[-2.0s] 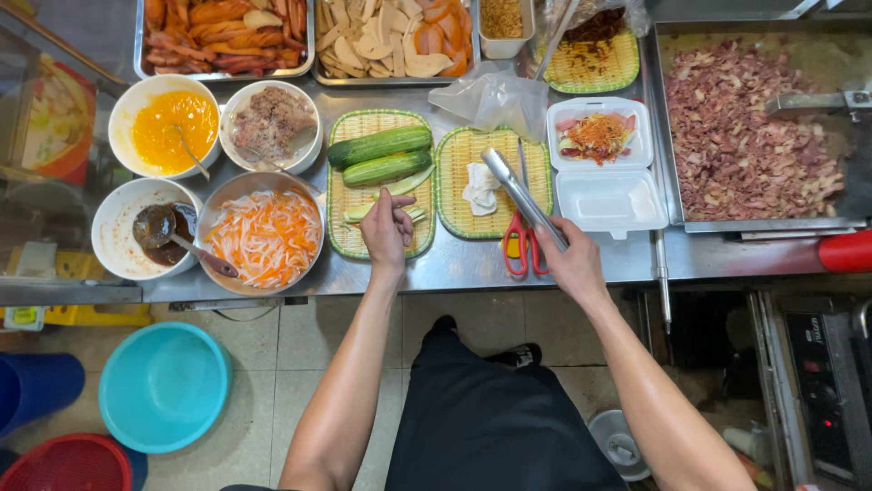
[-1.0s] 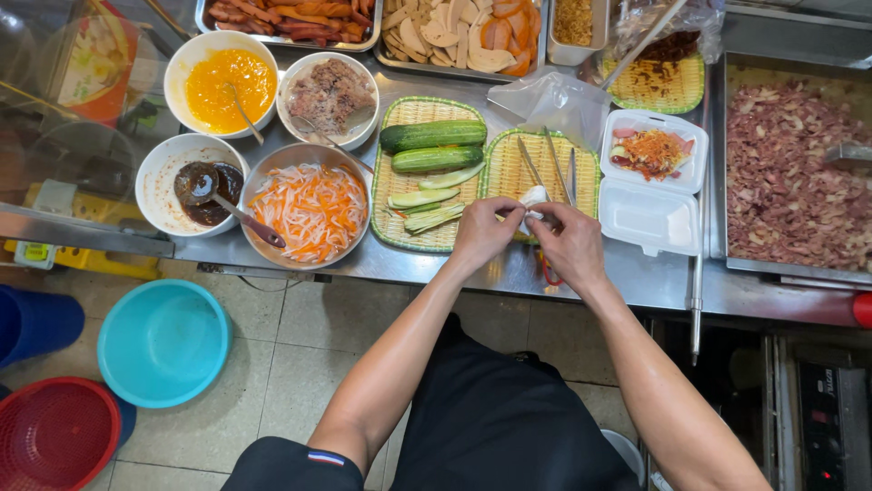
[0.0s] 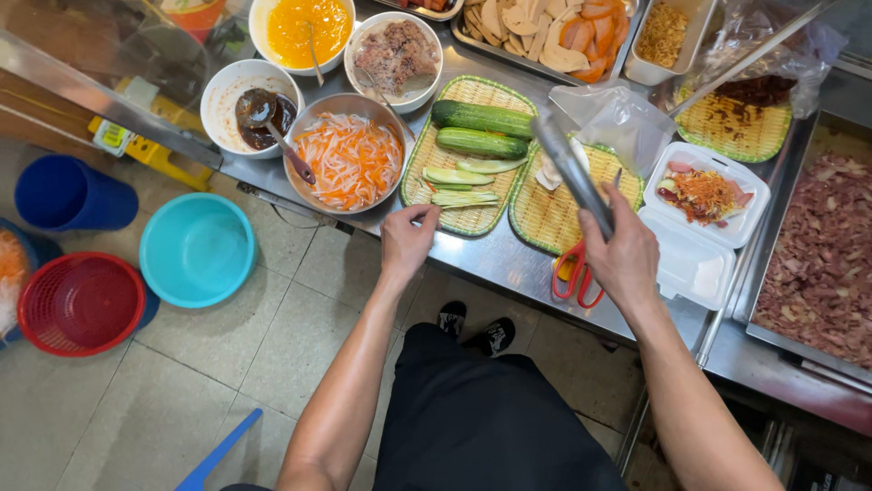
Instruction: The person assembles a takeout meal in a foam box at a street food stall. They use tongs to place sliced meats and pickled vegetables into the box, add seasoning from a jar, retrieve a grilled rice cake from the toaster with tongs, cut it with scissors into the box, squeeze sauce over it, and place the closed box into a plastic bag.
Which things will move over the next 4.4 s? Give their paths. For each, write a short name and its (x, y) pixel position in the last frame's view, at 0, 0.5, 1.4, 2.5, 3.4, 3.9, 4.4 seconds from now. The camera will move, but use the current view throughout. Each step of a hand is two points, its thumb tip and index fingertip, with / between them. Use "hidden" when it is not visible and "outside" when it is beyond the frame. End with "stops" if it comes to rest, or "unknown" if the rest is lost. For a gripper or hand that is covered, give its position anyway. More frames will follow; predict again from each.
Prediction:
metal tongs: (575, 175) (498, 179) (513, 177) (522, 181) (507, 178) (531, 195) (528, 177)
pale cucumber slice: (456, 176) (456, 176) (456, 176) (439, 153) (451, 155) (471, 168) (478, 153)
left hand: (437, 207)/(437, 207) (410, 207)/(410, 209) (440, 195)/(433, 188) (453, 165)/(447, 165) (442, 173)/(447, 181) (445, 156)/(453, 170) (449, 157)/(453, 169)
right hand: (585, 215)/(606, 187) (521, 208)/(520, 187) (535, 203)/(537, 182) (546, 209)/(549, 185) (533, 204)/(532, 184) (554, 224)/(550, 195) (549, 205)/(555, 183)

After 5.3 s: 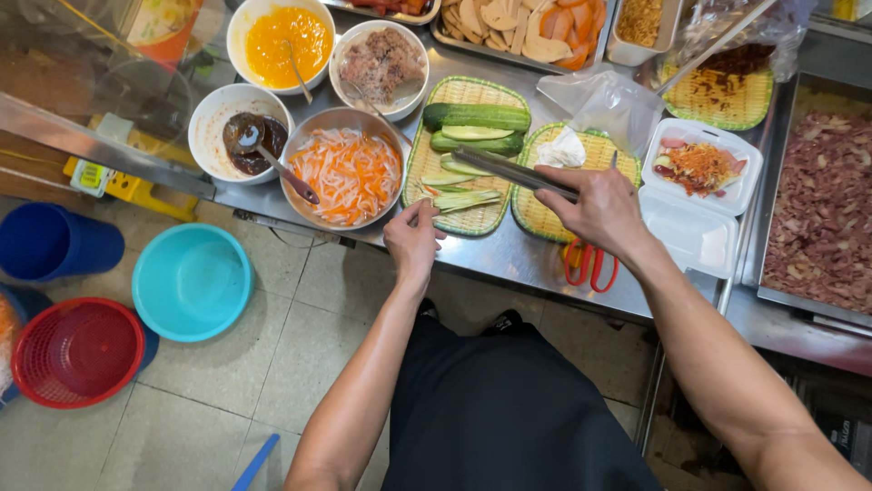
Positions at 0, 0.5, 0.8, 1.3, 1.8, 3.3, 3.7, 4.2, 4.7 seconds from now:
metal tongs: (512, 172) (499, 194) (496, 188) (503, 174) (503, 179) (518, 154) (499, 197) (505, 193) (507, 189)
narrow cucumber slice: (465, 198) (465, 198) (465, 198) (463, 179) (465, 167) (469, 149) (469, 138) stops
green-edged cucumber slice: (467, 203) (467, 203) (467, 203) (467, 203) (467, 203) (467, 203) (449, 193) (457, 189) (459, 185)
left hand: (427, 203)/(431, 203) (450, 219)/(436, 196) (450, 214)/(440, 200) (449, 218)/(440, 203) (440, 211)/(438, 199) (438, 213)/(433, 194) (439, 204)/(429, 184) (444, 190)/(433, 174) (443, 188)/(435, 170)
right hand: (542, 196)/(542, 173) (525, 210)/(523, 185) (519, 201)/(515, 182) (533, 192)/(529, 174) (531, 202)/(527, 177) (544, 179)/(542, 159) (526, 217)/(527, 196) (535, 215)/(534, 193) (531, 211)/(532, 186)

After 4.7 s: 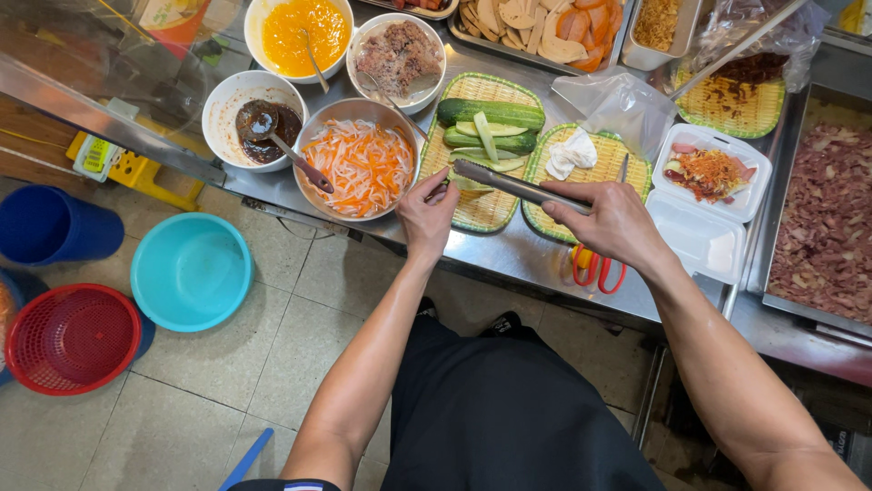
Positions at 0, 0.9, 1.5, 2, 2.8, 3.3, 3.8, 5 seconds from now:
metal tongs: (519, 187) (572, 144) (513, 196) (516, 195) (522, 181) (527, 189) (545, 167) (561, 171)
right hand: (543, 209)/(543, 185) (591, 172)/(596, 148) (542, 219)/(541, 195) (543, 218)/(542, 193) (546, 207)/(550, 184) (552, 210)/(551, 188) (569, 197)/(575, 176) (586, 196)/(588, 175)

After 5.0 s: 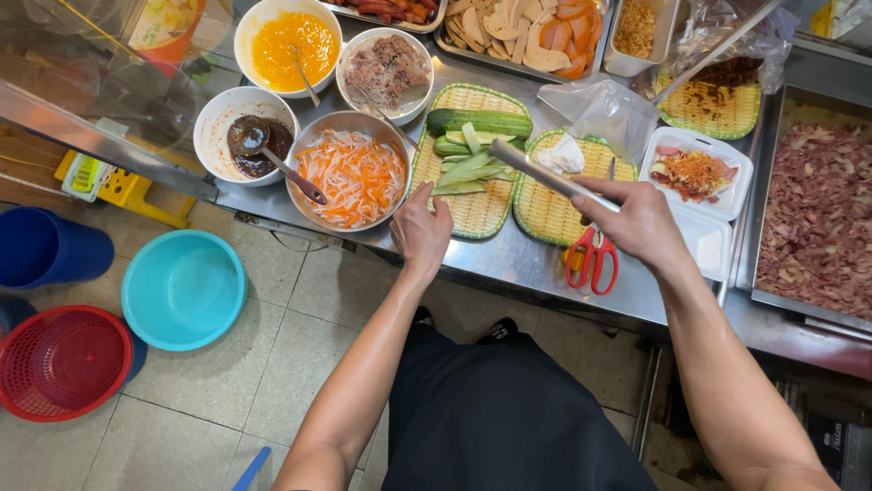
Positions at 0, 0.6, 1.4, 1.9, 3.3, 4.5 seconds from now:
metal tongs: (550, 176) (617, 208) (793, 382) outside outside outside
left hand: (438, 195)/(429, 177) (507, 227)/(512, 201) (717, 360)/(705, 368) (779, 485)/(824, 457) (770, 453)/(804, 460) (795, 442)/(809, 456)
right hand: (576, 200)/(576, 179) (618, 252)/(640, 231) (763, 419)/(762, 405) outside outside outside

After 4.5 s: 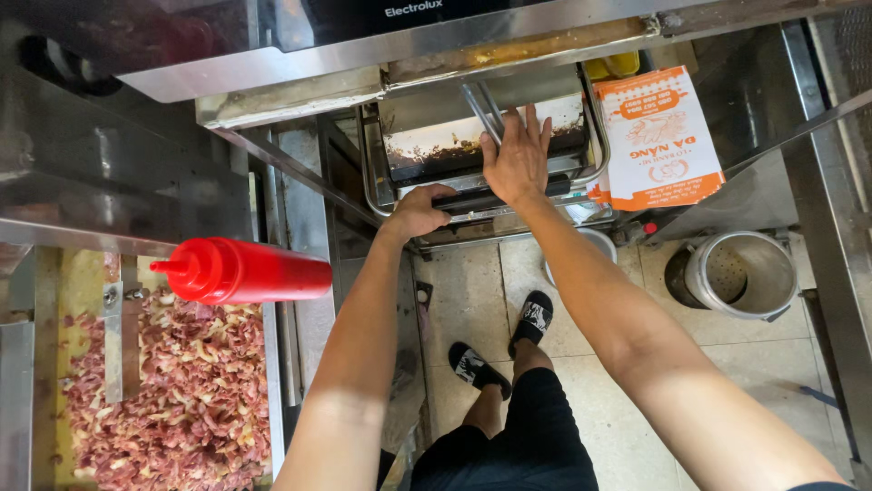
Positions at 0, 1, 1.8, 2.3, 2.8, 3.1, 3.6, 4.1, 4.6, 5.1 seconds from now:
metal tongs: (485, 115) (518, 153) (527, 255) (463, 219) (489, 218) (505, 218) (529, 238) (508, 175) (531, 210) (612, 269)
ridged grilled rice cake: hidden hidden hidden hidden hidden hidden hidden (485, 123) (504, 175) (553, 236)
grill press lid with black handle: (484, 140) (484, 139) (481, 143) (483, 137) (484, 136) (483, 135) (481, 128) (464, 86) (489, 100) (483, 136)
left hand: (444, 222)/(453, 193) (448, 222)/(453, 191) (438, 222)/(446, 189) (445, 231)/(446, 194) (452, 233)/(444, 193) (444, 226)/(444, 187) (444, 217)/(431, 193) (406, 84)/(391, 72) (406, 122)/(401, 109) (435, 224)/(441, 196)
right hand: (485, 134)/(506, 111) (527, 203)/(531, 186) (505, 254)/(500, 262) (489, 190)/(469, 181) (497, 185)/(466, 171) (488, 218)/(479, 223) (549, 265)/(544, 261) (520, 195)/(516, 193) (552, 236)/(545, 232) (668, 308)/(645, 284)

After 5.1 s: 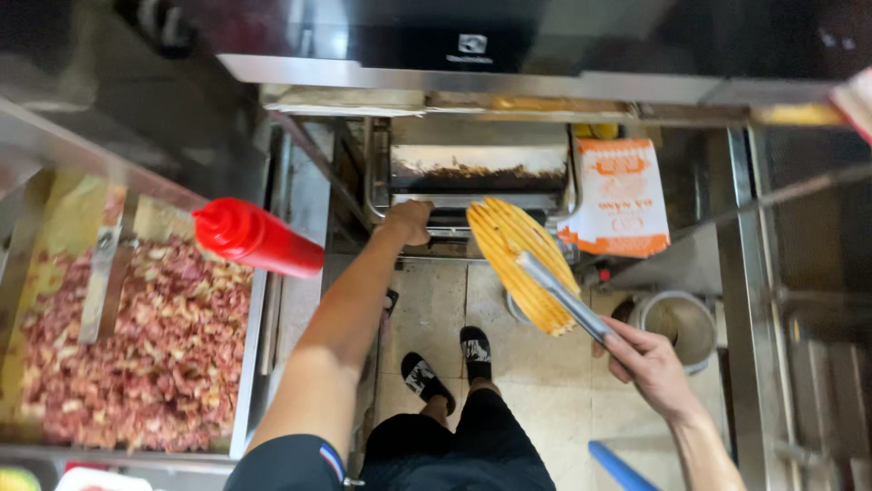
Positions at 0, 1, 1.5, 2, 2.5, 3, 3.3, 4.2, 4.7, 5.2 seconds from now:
metal tongs: (568, 300) outside outside outside outside outside outside outside outside outside
red-handled scissors: hidden outside outside (185, 483) (206, 377) (225, 449) outside outside outside outside
ridged grilled rice cake: (523, 263) outside outside outside outside outside outside outside outside outside
grill press lid with black handle: (477, 164) (438, 211) stops
left hand: (418, 234)/(428, 210) outside outside outside outside outside outside outside outside outside
right hand: (609, 340)/(594, 318) outside outside (249, 445)/(238, 418) (269, 345)/(241, 337) (283, 406)/(267, 402) (279, 475)/(266, 466) outside outside outside

